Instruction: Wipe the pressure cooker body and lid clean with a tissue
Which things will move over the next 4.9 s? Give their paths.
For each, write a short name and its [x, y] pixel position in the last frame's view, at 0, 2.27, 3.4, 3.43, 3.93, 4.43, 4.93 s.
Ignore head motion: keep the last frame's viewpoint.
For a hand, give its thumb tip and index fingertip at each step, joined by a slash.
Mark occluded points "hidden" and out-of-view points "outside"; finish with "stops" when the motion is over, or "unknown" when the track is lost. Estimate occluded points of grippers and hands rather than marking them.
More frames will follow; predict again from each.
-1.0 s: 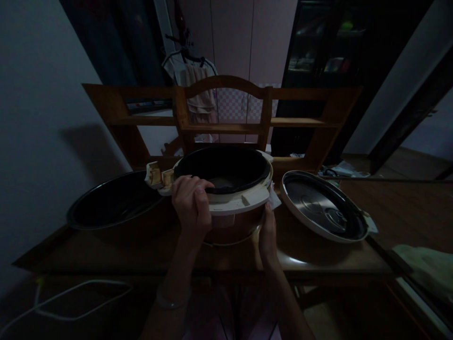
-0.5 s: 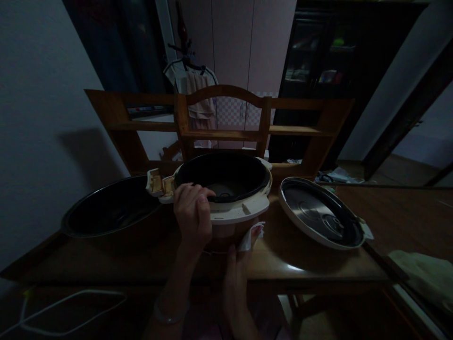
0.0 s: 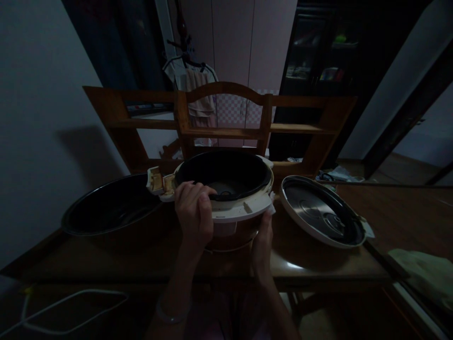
white tissue: [271, 204] [293, 164] [290, 155] [285, 149] [258, 150] [235, 141] [196, 124]
left hand: [205, 196]/[218, 199] [203, 191]/[215, 194] [201, 190]/[215, 194] [201, 190]/[215, 194] [203, 191]/[216, 194] [151, 188]/[142, 174] [165, 179]/[161, 163]
right hand: [269, 215]/[274, 199] [299, 165]/[291, 157] [295, 152]/[281, 157] [289, 147]/[278, 155] [259, 150]/[261, 164] unknown

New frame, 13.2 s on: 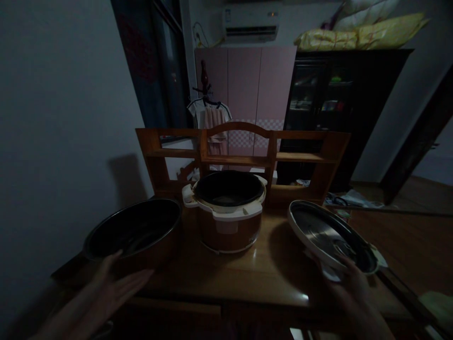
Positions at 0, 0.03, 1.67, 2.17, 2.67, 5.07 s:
white tissue: [329, 271] [330, 273] hidden [334, 258] [325, 266] [310, 246]
pressure cooker lid: [331, 239] [331, 241] [319, 276] [318, 276] [320, 277] [324, 281]

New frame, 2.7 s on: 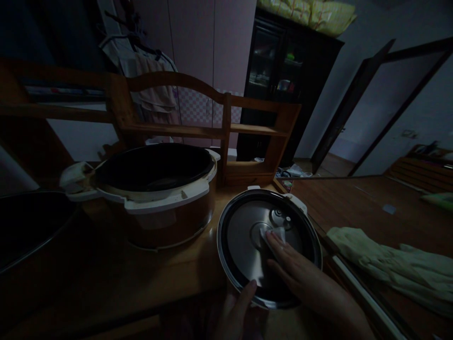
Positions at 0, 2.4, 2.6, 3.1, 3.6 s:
white tissue: [274, 235] [261, 219] [252, 229] [268, 260] [285, 254]
right hand: [270, 264]/[265, 235] [250, 247]/[245, 216] [252, 263]/[237, 231] [272, 289]/[246, 271] [292, 283]/[272, 264]

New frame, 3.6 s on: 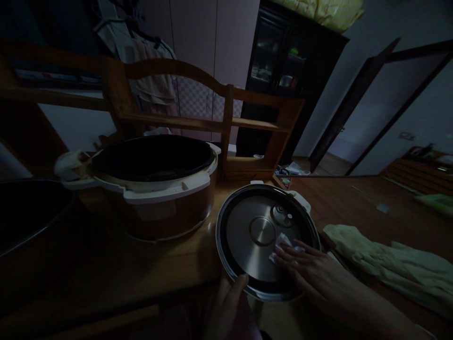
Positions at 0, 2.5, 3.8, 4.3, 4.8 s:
white tissue: [284, 247] hidden hidden [329, 239] [281, 206]
pressure cooker lid: hidden [300, 250] [286, 253] [263, 261] [261, 261]

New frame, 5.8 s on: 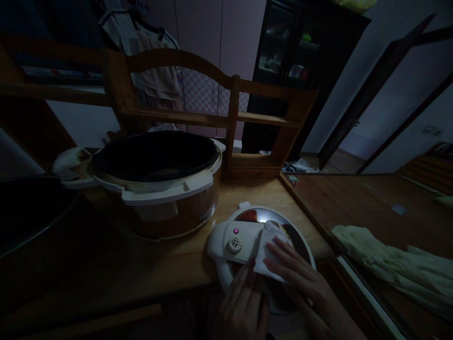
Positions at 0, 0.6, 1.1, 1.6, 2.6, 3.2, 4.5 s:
white tissue: [271, 251] [264, 233] [257, 269] [243, 231] [250, 238] [254, 275] [283, 279]
left hand: [260, 296]/[264, 275] [256, 295]/[266, 269] [249, 307]/[257, 282] [259, 323]/[252, 293] [240, 311]/[248, 287] [239, 303]/[250, 289] [238, 246]/[227, 223]
right hand: [287, 284]/[267, 261] [273, 243]/[259, 223] [277, 300]/[254, 271] [251, 261]/[245, 229] [252, 275]/[246, 240] [275, 304]/[261, 269] [295, 309]/[281, 275]

